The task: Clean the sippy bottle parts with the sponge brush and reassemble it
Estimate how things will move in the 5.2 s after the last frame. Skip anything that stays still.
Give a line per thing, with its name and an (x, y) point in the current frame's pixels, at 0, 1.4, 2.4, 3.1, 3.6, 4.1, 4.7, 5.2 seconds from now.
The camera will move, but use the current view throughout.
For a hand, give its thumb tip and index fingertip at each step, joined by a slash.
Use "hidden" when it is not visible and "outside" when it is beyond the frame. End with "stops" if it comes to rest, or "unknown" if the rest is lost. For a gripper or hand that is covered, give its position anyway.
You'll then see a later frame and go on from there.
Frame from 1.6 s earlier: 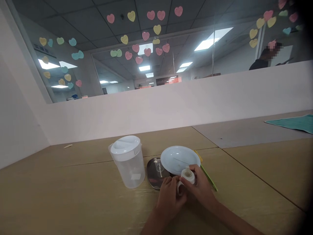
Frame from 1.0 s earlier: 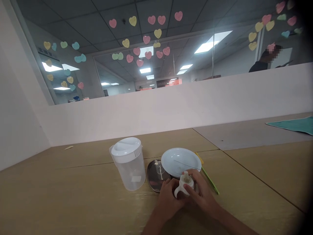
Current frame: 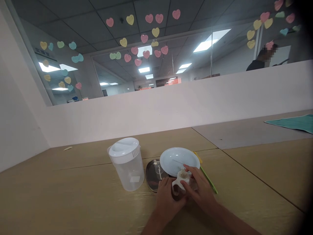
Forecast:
clear dome bottle cap: hidden (158, 174) (184, 175) (183, 174) (184, 174) (189, 174) (187, 164) hidden
left hand: (185, 196)/(179, 185) (159, 174)/(159, 168) (183, 181)/(183, 168) (182, 183)/(177, 167) (190, 191)/(183, 171) (192, 192)/(185, 172) stops
right hand: (184, 181)/(184, 167) (185, 182)/(183, 168) (188, 187)/(184, 170) (189, 188)/(186, 172) (186, 182)/(186, 166) (190, 181)/(191, 165) (191, 166)/(185, 160) (189, 169)/(183, 161)

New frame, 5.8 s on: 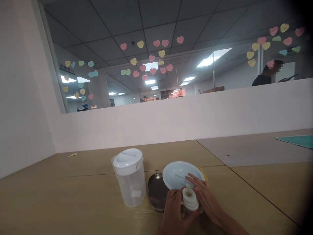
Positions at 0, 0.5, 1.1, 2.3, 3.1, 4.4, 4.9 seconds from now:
white screw collar ring: (190, 198) (189, 197) (191, 196) (217, 175) (219, 180) (198, 182) (200, 182)
translucent silicone nipple: (189, 191) (189, 192) (190, 192) (220, 178) (224, 182) (196, 179) (201, 182)
straw with white weighted tip: hidden hidden hidden (197, 187) (201, 184) (183, 179) hidden
left hand: (198, 214)/(189, 189) (192, 213)/(191, 190) (197, 213)/(184, 184) (197, 214)/(186, 185) (199, 214)/(189, 187) stops
right hand: (195, 189)/(186, 178) (188, 200)/(187, 186) (200, 188)/(195, 178) (209, 176)/(219, 169) (208, 175)/(222, 175) (195, 185)/(194, 175) (197, 185)/(201, 183)

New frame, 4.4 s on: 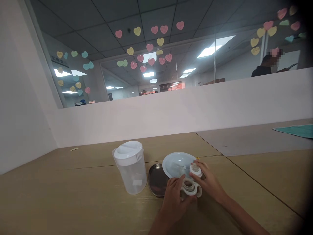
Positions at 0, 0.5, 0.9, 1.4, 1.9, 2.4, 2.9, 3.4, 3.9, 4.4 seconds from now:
white screw collar ring: (196, 170) (197, 170) (197, 170) (197, 170) (193, 175) (188, 175) stops
translucent silicone nipple: (195, 166) (199, 169) (194, 167) (181, 174) (181, 174) (181, 174) (181, 174) (181, 174) hidden hidden
clear pitcher with white lid: (131, 167) (131, 167) (131, 167) (131, 167) (130, 167) (134, 166) (145, 165) (148, 163) (162, 169) hidden
left hand: (196, 199)/(187, 176) (196, 198)/(187, 176) (196, 198)/(187, 176) (191, 196)/(174, 168) (141, 166)/(115, 170) (145, 167)/(123, 164) (154, 172)/(147, 162) (155, 171)/(138, 163) (163, 182)/(153, 177) unknown
right hand: (193, 173)/(192, 164) (194, 173)/(198, 171) (196, 172)/(193, 162) (197, 172)/(191, 162) (192, 174)/(191, 173) (197, 172)/(193, 170) (194, 179)/(194, 184) stops

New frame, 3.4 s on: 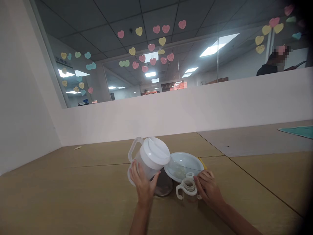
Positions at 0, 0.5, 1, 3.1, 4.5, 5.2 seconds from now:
straw with white weighted tip: hidden hidden hidden hidden (174, 153) (179, 159)
clear pitcher with white lid: (149, 163) (164, 168) hidden (134, 165) stops
yellow sponge brush with green handle: (204, 165) (204, 165) (204, 165) (209, 164) (203, 158) (203, 157)
left hand: (157, 170)/(140, 162) (164, 181)/(154, 176) unknown
right hand: (195, 179)/(198, 187) (196, 179)/(198, 186) (195, 178)/(197, 185) (208, 166)/(208, 169) (209, 170)/(202, 163) (209, 170)/(202, 163)

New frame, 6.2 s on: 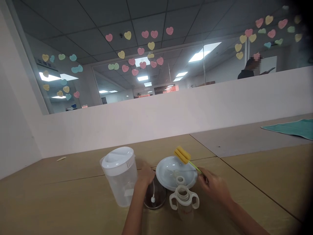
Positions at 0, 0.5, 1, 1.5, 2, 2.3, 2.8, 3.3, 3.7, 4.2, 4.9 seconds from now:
clear dome bottle cap: (171, 170) (170, 170) (168, 158) (166, 156) (173, 163) (176, 166) (175, 169) (151, 163) (151, 176) (149, 181) (149, 181)
translucent silicone nipple: hidden hidden hidden hidden hidden hidden hidden (173, 178) (173, 178) (172, 176) (171, 172)
yellow sponge brush with green handle: (194, 166) (192, 166) (192, 166) (195, 167) (190, 173) (192, 176) (192, 175) (193, 168) stops
left hand: (156, 172)/(150, 161) (167, 172)/(166, 162) (170, 156)/(171, 145) (169, 160)/(164, 141) (181, 170)/(177, 148) (180, 160)/(181, 167) (181, 181)/(186, 165) (151, 168)/(157, 155) (148, 185)/(154, 170) (168, 175)/(175, 171) (169, 175)/(174, 172)
right hand: (202, 175)/(198, 171) (201, 175)/(196, 172) (200, 176)/(194, 171) (203, 176)/(195, 166) (199, 178)/(190, 169) (201, 181)/(193, 170) (201, 178)/(194, 171) (202, 174)/(195, 167) stops

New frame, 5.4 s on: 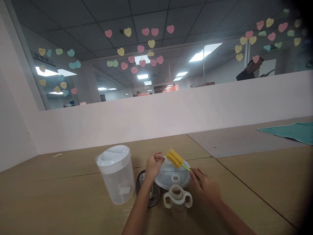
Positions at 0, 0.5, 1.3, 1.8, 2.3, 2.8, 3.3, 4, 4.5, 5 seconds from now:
translucent silicone nipple: (165, 161) (163, 156) (165, 152) (166, 154) (166, 156) (169, 156) (168, 152) (169, 153) (174, 162) (174, 154)
yellow sponge brush with green handle: (186, 167) (186, 166) (199, 158) (194, 162) (188, 166) (193, 163) (190, 169) (195, 167) (196, 168) (205, 164)
left hand: (163, 159)/(162, 153) (166, 153)/(159, 148) (163, 151)/(154, 147) (164, 154)/(158, 147) (166, 157)/(164, 152) (167, 157)/(166, 152) (166, 152)/(160, 147) (167, 153)/(162, 148) (178, 164)/(176, 148) (176, 157)/(175, 150)
right hand: (192, 173)/(189, 171) (191, 174)/(189, 170) (200, 166)/(200, 163) (197, 170)/(195, 165) (194, 171)/(194, 169) (196, 171)/(195, 167) (195, 176)/(191, 171) (199, 174)/(195, 170) (199, 175)/(194, 171) (205, 171)/(199, 167)

